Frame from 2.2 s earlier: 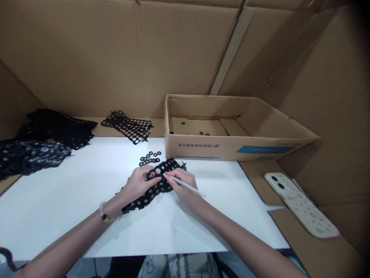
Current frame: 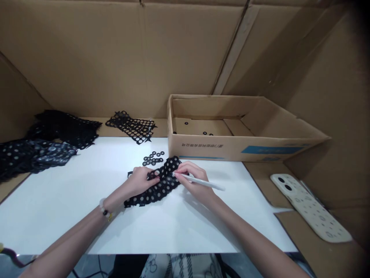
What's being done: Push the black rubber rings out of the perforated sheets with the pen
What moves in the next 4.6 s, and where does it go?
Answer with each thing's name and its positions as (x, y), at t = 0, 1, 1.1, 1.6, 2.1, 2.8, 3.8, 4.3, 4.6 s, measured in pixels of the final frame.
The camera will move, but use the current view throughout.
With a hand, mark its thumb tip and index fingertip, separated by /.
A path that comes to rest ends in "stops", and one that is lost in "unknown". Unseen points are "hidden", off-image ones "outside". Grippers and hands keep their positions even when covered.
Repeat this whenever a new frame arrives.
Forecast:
white pen: (199, 181) (199, 177) (193, 178) (192, 188) (195, 182) (187, 188) (183, 187) (182, 190) (183, 186)
black perforated rubber sheet: (155, 185) (157, 193) (153, 200) (149, 196) (151, 192) stops
left hand: (160, 178)/(154, 182) (164, 186)/(157, 191) (160, 189)/(151, 194) (155, 186)/(155, 186) (162, 180)/(159, 185) (163, 180)/(163, 182) (165, 184)/(160, 183) (159, 180)/(151, 184) (155, 177)/(153, 183)
right hand: (177, 173)/(177, 178) (183, 169)/(184, 170) (175, 181)/(183, 173) (179, 191)/(182, 187) (180, 172)/(174, 172) (173, 182)/(169, 183) (171, 179)/(169, 181) (168, 183)/(167, 184) (169, 179)/(168, 183)

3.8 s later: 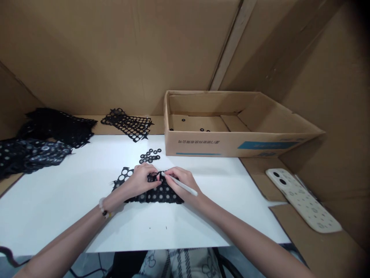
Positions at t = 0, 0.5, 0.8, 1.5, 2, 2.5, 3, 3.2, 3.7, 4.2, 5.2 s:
black perforated rubber sheet: (149, 188) (147, 189) (146, 189) (146, 189) (146, 189) (145, 190) (144, 185) (144, 184) (144, 184) (146, 187) (142, 184)
left hand: (162, 181)/(157, 181) (156, 178)/(148, 182) (152, 174)/(150, 181) (147, 158)/(146, 159) (159, 186)/(152, 181) (154, 188)/(147, 186) (156, 179)/(147, 181) (157, 178)/(149, 180) (159, 179)/(150, 182) (159, 177)/(151, 182) (141, 153)/(140, 157)

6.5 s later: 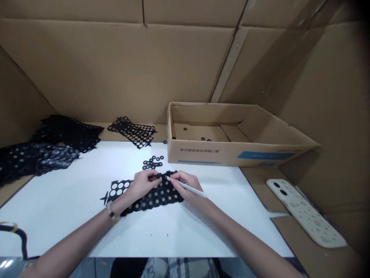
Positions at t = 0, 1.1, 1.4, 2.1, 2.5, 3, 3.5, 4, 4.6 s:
white pen: (187, 186) (185, 187) (183, 186) (178, 191) (175, 197) (172, 202) (183, 193) (188, 187) (183, 190)
left hand: (161, 179)/(159, 180) (163, 181)/(158, 185) (163, 179)/(160, 183) (157, 180)/(156, 178) (156, 181)/(154, 181) (147, 170)/(145, 179) (150, 166)/(149, 163) (158, 189)/(153, 187) (158, 184)/(151, 189)
right hand: (173, 179)/(172, 183) (170, 180)/(169, 183) (171, 178)/(169, 181) (167, 183)/(166, 184) (164, 186)/(162, 187) (163, 188)/(162, 187) (170, 182)/(168, 182) (174, 176)/(173, 179) (168, 185)/(168, 188)

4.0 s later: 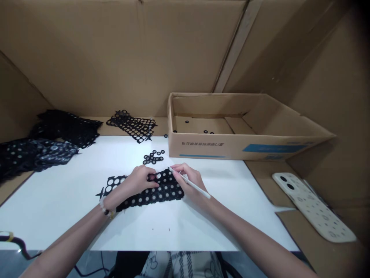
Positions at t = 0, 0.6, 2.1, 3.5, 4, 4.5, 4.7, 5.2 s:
white pen: (190, 182) (184, 185) (180, 185) (192, 181) stops
black perforated rubber sheet: (143, 189) (141, 188) (143, 183) (143, 181) (143, 183) (142, 187) (142, 189) (142, 184)
left hand: (159, 185)/(154, 182) (158, 180)/(152, 184) (158, 176)/(153, 178) (162, 174)/(161, 167) (161, 181)/(161, 174) (164, 179)/(165, 177) (166, 180)/(164, 184) (163, 175)/(162, 177)
right hand: (175, 172)/(174, 175) (169, 181)/(169, 183) (169, 178)/(168, 181) (178, 169)/(178, 170) (177, 170)/(177, 171) (173, 176)/(173, 180) stops

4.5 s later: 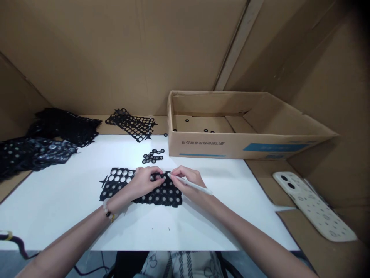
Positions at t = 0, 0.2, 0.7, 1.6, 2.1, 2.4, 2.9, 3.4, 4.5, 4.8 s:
white pen: (191, 184) (192, 184) (191, 182) (187, 185) (185, 183) (182, 184) (185, 181) (186, 183) (190, 184) (190, 184)
left hand: (164, 179)/(165, 177) (166, 179)/(164, 183) (163, 174)/(162, 177) (165, 175)/(165, 180) (168, 180)/(165, 180) (160, 174)/(160, 167) (157, 169)/(152, 176) (145, 154)/(144, 159) (163, 175)/(152, 177) (162, 175)/(153, 176)

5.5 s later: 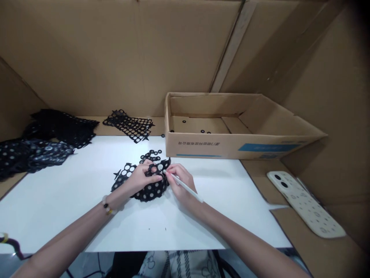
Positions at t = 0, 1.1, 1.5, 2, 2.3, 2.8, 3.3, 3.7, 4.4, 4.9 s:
white pen: (184, 185) (179, 183) (191, 163) (175, 166) (183, 161) (181, 175) (178, 182) (176, 182) (172, 195) (172, 194)
black perforated rubber sheet: (143, 181) (139, 179) (143, 179) (134, 202) (134, 192) (133, 192) stops
left hand: (162, 177)/(155, 178) (157, 173)/(152, 173) (158, 179)/(155, 159) (131, 205)/(132, 195) (152, 184)/(156, 179) (156, 189)/(158, 187) (155, 186)/(156, 188) (155, 185)/(154, 186) (155, 183)/(154, 184) (157, 181)/(157, 183)
right hand: (169, 173)/(168, 177) (165, 176)/(167, 181) (173, 168)/(176, 172) (159, 183)/(165, 183) (165, 169)/(170, 171) (165, 178)/(168, 182) (163, 183)/(166, 190) (162, 183)/(166, 189) (158, 189)/(163, 184) (161, 188)/(162, 185)

